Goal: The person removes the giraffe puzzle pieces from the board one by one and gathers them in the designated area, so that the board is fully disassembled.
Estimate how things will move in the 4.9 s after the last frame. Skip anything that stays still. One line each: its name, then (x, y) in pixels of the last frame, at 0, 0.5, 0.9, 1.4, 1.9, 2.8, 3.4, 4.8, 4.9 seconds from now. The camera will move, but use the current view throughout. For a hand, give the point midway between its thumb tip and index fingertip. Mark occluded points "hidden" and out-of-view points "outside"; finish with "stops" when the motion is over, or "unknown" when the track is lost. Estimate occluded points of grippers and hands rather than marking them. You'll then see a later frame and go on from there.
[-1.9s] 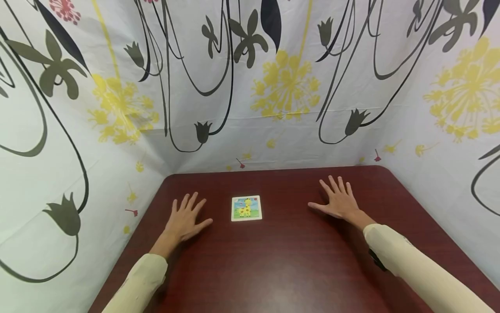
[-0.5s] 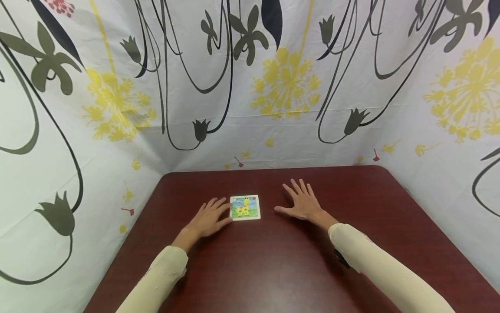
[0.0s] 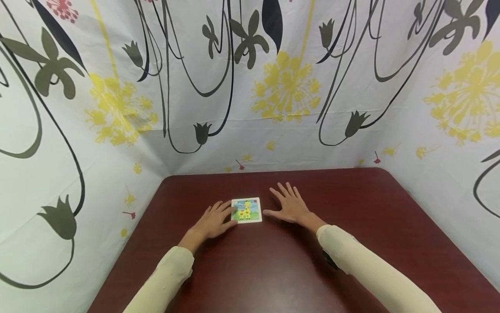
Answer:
light blue sky corner puzzle piece: (238, 203) (238, 203) (238, 203) (238, 203) (238, 203) (238, 203) (237, 203) (260, 195) (262, 194)
right hand: (273, 201) (263, 202) (258, 204) (252, 203) (246, 203) (243, 203) (243, 202) (266, 192) (268, 192)

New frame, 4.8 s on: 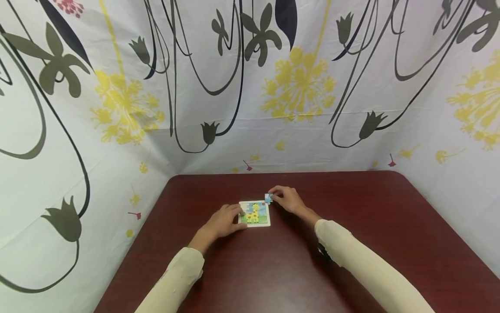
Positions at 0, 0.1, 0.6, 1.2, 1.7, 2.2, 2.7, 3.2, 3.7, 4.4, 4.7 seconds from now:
right hand: (275, 195) (277, 195) (283, 194) (286, 194) (285, 196) (274, 200) (264, 202) (258, 206) (254, 207) (254, 206) (257, 202)

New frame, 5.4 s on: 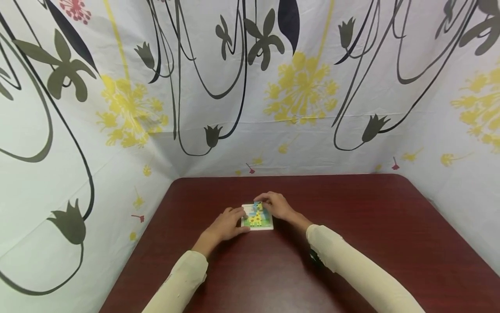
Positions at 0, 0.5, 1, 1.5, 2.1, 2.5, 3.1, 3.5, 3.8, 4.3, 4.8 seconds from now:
giraffe head puzzle piece: (259, 206) (265, 204) (276, 201) (288, 201) (289, 200) (289, 201) hidden hidden hidden (291, 201) (291, 201)
right hand: (264, 203) (270, 200) (281, 197) (293, 197) (295, 197) (296, 196) (287, 201) (280, 204) (275, 206) (268, 210) (267, 212)

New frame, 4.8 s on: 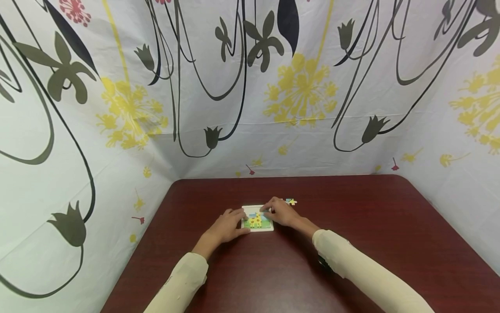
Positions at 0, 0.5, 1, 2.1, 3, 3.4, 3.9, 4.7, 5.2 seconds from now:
blue corner puzzle piece with dark logo: (266, 210) (265, 210) (265, 207) (293, 198) (304, 202) stops
right hand: (267, 213) (266, 211) (268, 206) (298, 195) (308, 198) (307, 199) (304, 200) (279, 206) (264, 211)

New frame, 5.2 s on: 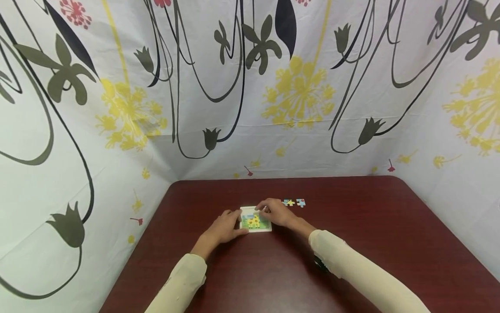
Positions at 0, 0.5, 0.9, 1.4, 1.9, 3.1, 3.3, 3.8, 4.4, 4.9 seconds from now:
blue, green and yellow edge puzzle piece: (247, 219) (247, 219) (247, 219) (247, 218) (247, 216) (278, 211) (277, 211) (278, 212) hidden hidden
right hand: (263, 212) (255, 217) (255, 218) (254, 217) (255, 215) (287, 209) (286, 209) (285, 209) (271, 213) (261, 216)

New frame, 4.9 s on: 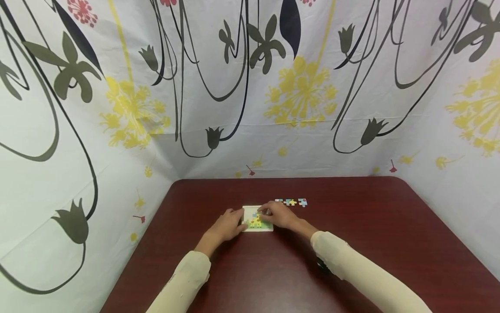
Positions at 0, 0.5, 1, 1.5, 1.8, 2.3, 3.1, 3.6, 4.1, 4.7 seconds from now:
yellow giraffe body puzzle piece: (257, 218) (257, 218) (258, 216) (258, 214) (265, 211) (281, 209) (293, 212) (291, 212) (291, 212) hidden
right hand: (263, 215) (262, 216) (261, 213) (263, 210) (271, 206) (285, 202) (299, 206) (298, 206) (298, 206) (286, 209)

